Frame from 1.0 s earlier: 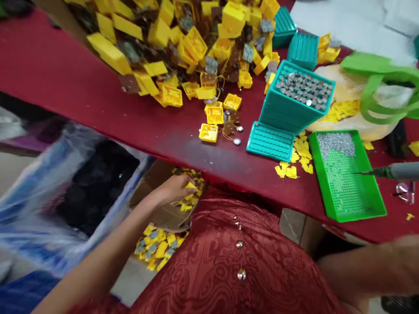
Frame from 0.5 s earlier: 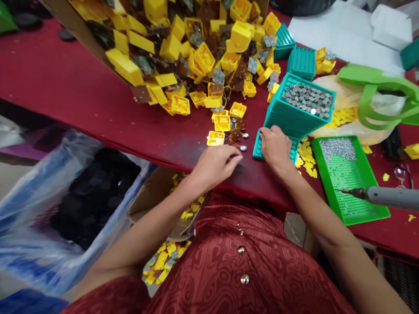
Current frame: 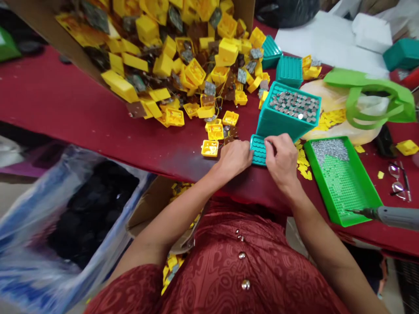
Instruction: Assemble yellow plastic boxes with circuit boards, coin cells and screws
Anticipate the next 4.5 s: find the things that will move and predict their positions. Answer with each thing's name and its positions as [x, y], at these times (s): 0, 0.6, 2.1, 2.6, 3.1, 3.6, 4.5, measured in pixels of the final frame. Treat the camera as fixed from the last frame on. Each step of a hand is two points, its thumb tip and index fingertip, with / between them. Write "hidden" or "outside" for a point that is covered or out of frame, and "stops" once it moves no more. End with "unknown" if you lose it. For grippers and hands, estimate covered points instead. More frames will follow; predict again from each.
empty teal tray: [259, 150] [272, 149] [262, 91] [262, 91] hidden hidden hidden
teal tray of coin cells: [293, 104] [293, 104] [264, 152] [266, 152] stops
yellow plastic box: [209, 148] [209, 148] [206, 149] [226, 192] [228, 194] [219, 187] [243, 186]
circuit board with wired buzzer: [228, 146] [228, 146] [228, 146] [231, 176] [231, 179] [223, 172] [242, 169]
left hand: [249, 150]/[244, 152] [252, 146]/[247, 155] [216, 154]/[205, 143] [221, 176]/[233, 181] [222, 186]/[232, 184] [219, 180]/[225, 178] [243, 176]/[247, 179]
right hand: [267, 141]/[262, 142] [297, 161]/[291, 161] [278, 151]/[274, 151] [277, 158]/[273, 158] [241, 170]/[228, 165] [241, 169]/[234, 163] [260, 177]/[257, 177]

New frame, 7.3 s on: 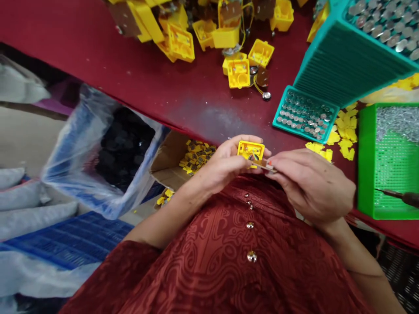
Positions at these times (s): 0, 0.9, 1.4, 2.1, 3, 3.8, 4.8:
yellow plastic box: [250, 154] [255, 157] [257, 157] [252, 157] [254, 152] [257, 153] [259, 158]
circuit board with wired buzzer: [263, 165] [261, 161] [257, 175] [256, 160] [258, 154] [260, 154] [260, 159]
left hand: [261, 161]/[260, 143] [259, 166]/[264, 143] [265, 156]/[266, 146] [258, 174]/[261, 146] [267, 169]/[262, 139] [271, 157]/[266, 141] [269, 157]/[265, 140]
right hand: [268, 170]/[263, 165] [268, 155]/[265, 160] [266, 174]/[259, 179] [262, 153]/[257, 157] [265, 146]/[259, 151] [265, 150]/[256, 150] [268, 156]/[267, 156]

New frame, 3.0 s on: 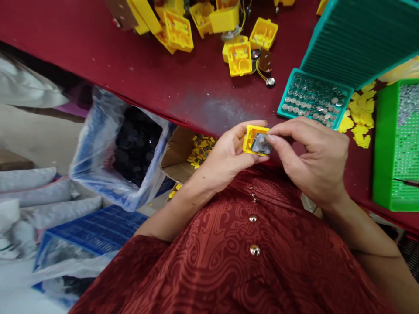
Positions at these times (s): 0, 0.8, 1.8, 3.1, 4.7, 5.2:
yellow plastic box: [257, 141] [261, 143] [263, 148] [283, 156] [291, 146] [331, 159]
circuit board with wired buzzer: [261, 144] [264, 144] [264, 149] [284, 156] [291, 146] [331, 159]
left hand: [272, 159]/[265, 127] [275, 145]/[270, 129] [274, 146]/[270, 130] [297, 155]/[287, 144] [300, 142]/[297, 133] [356, 164]/[333, 150]
right hand: [268, 135]/[263, 141] [269, 139]/[260, 139] [272, 145]/[271, 145] [293, 151]/[290, 159] unknown

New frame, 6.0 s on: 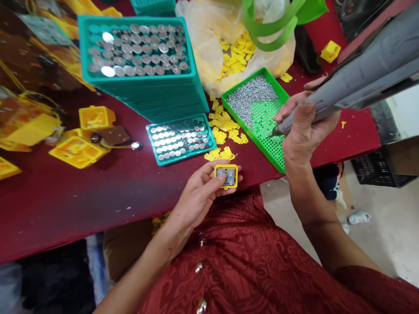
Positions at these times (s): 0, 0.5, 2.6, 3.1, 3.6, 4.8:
yellow plastic box: [226, 176] [225, 173] [234, 185] [219, 179] [172, 191] [169, 180]
circuit board with wired buzzer: [226, 176] [226, 174] [236, 187] [219, 179] [172, 191] hidden
gray electric screwdriver: [357, 78] [344, 80] hidden hidden [277, 159] [277, 159]
left hand: [235, 171]/[229, 164] [235, 169]/[229, 162] [236, 183]/[239, 189] [222, 175]/[222, 167] [171, 189]/[175, 170] [158, 169]/[173, 169]
right hand: [304, 102]/[307, 90] [298, 100]/[305, 81] unknown

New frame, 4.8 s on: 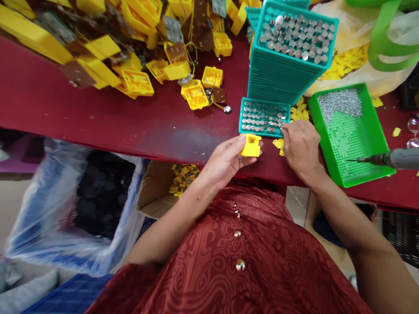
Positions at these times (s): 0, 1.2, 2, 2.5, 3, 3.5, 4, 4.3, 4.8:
yellow plastic box: [251, 146] [248, 143] [234, 141] [244, 143] [246, 142] [254, 151] [257, 152] [260, 155] [247, 146]
left hand: [251, 133]/[257, 139] [251, 131]/[252, 137] [242, 134]/[241, 133] [246, 137]/[244, 129] [255, 144]/[249, 134] [260, 158]/[259, 142] [265, 149]/[262, 140] [268, 154]/[265, 145] [255, 144]/[249, 136]
right hand: [283, 130]/[279, 134] [253, 130]/[259, 131] [274, 124]/[273, 126] [268, 124]/[267, 129] [251, 139]/[248, 143] [250, 149]/[262, 144] [276, 144]/[279, 146] [270, 148]/[269, 154] [276, 147]/[274, 148]

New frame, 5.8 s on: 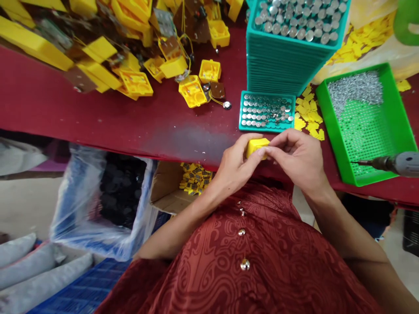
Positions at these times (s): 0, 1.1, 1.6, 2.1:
yellow plastic box: [257, 148] [265, 146] [288, 154] [296, 154]
gray electric screwdriver: [399, 163] [399, 163] outside outside
small yellow battery cover: [259, 143] [264, 142] [288, 151] [296, 151]
left hand: [266, 150]/[263, 140] [279, 151]/[269, 136] [304, 161]/[288, 145] [312, 161]/[295, 144]
right hand: [263, 147]/[269, 149] [308, 186]/[317, 169] outside outside

